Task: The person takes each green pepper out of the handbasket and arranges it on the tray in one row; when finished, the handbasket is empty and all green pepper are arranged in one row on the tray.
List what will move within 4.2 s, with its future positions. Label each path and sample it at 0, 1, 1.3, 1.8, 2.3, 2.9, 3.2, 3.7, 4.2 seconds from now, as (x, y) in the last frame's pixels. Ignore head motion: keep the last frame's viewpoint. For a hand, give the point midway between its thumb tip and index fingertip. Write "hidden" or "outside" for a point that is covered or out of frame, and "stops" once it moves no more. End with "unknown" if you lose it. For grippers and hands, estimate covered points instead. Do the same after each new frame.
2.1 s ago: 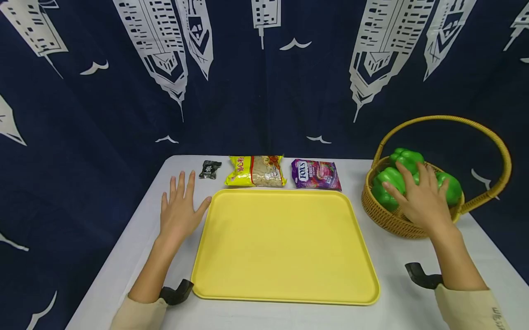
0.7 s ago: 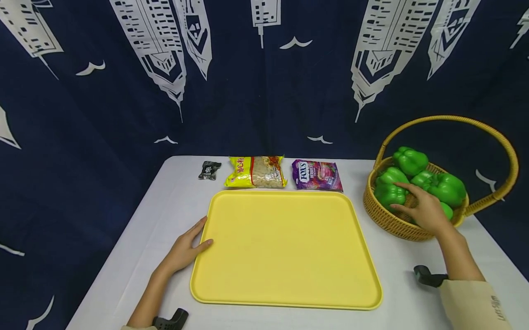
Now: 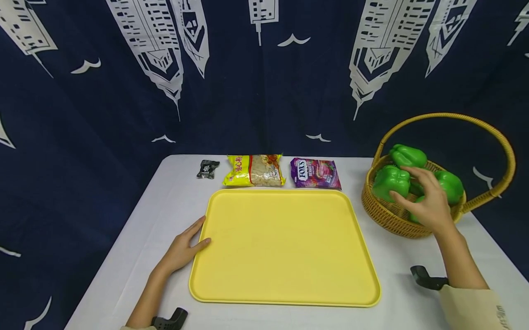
green bell pepper: (392, 183) (393, 187) (397, 187) (399, 192) (393, 193) (390, 196) (390, 196) (383, 193) (368, 193)
right hand: (402, 182) (396, 183) (398, 183) (395, 185) (392, 190) (390, 192) (390, 192) (388, 191) (372, 190)

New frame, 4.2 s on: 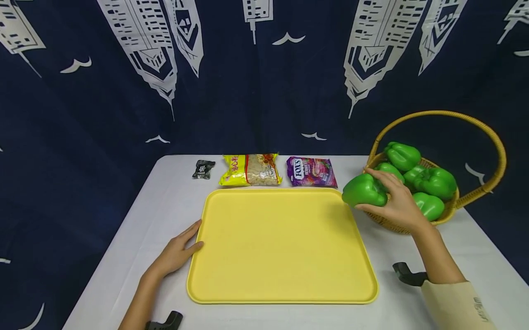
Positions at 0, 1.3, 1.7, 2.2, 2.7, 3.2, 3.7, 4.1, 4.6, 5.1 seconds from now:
green bell pepper: (365, 191) (261, 194) (252, 194) (219, 197) (206, 199) stops
green bell pepper: (439, 183) (439, 183) (439, 183) (439, 183) (439, 183) (439, 183) (439, 183) (439, 183) (428, 178) (428, 179)
right hand: (368, 188) (262, 194) (254, 192) (225, 194) (213, 196) (222, 195) (281, 183) (354, 183) (426, 171) (431, 172)

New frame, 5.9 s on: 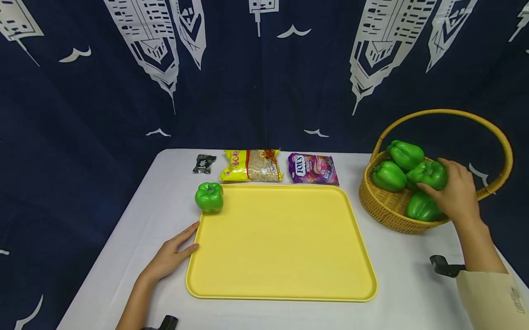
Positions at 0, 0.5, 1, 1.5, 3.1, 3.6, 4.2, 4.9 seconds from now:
green bell pepper: (430, 176) (399, 175) (337, 177) (283, 193) (237, 197) stops
right hand: (438, 171) (404, 174) (344, 177) (289, 189) (239, 191) (239, 191) (243, 190) (354, 177)

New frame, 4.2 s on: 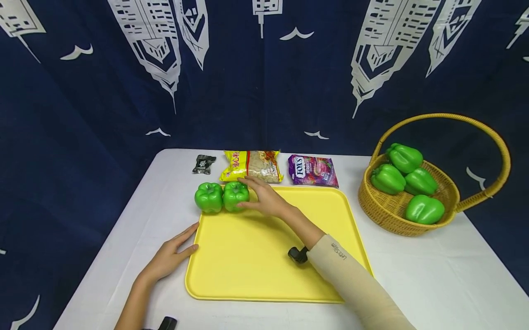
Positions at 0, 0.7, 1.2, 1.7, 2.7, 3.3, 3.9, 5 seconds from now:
green bell pepper: (424, 209) (424, 209) (421, 206) (421, 207) (411, 205) (410, 205) (412, 203) (404, 189)
right hand: (244, 191) (354, 179) (421, 192) (428, 199) (414, 193) (415, 195) (418, 194) (410, 187)

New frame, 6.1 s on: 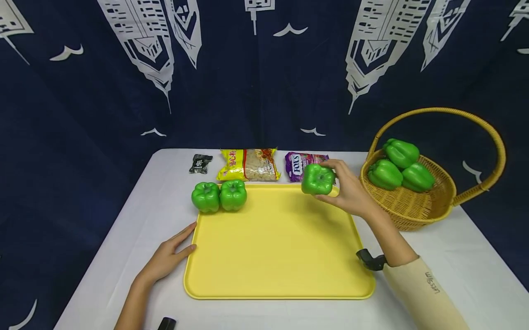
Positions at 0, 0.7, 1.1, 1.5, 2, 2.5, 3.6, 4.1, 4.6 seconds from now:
green bell pepper: (318, 180) (269, 195) (260, 195) stops
right hand: (324, 181) (274, 192) (265, 191) (263, 191) (263, 192) (308, 181) (386, 167) (386, 172) (387, 178)

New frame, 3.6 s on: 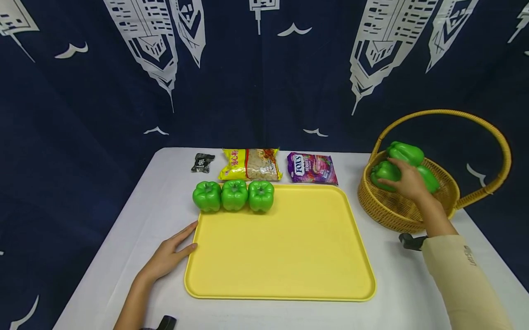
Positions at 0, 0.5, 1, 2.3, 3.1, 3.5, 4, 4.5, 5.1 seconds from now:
green bell pepper: (385, 175) (385, 178) (385, 181) (392, 187) (384, 179) (338, 186) (303, 198) (289, 197) (286, 196)
right hand: (389, 169) (389, 174) (390, 180) (401, 184) (392, 179) (347, 186) (309, 197) (295, 194) (291, 193)

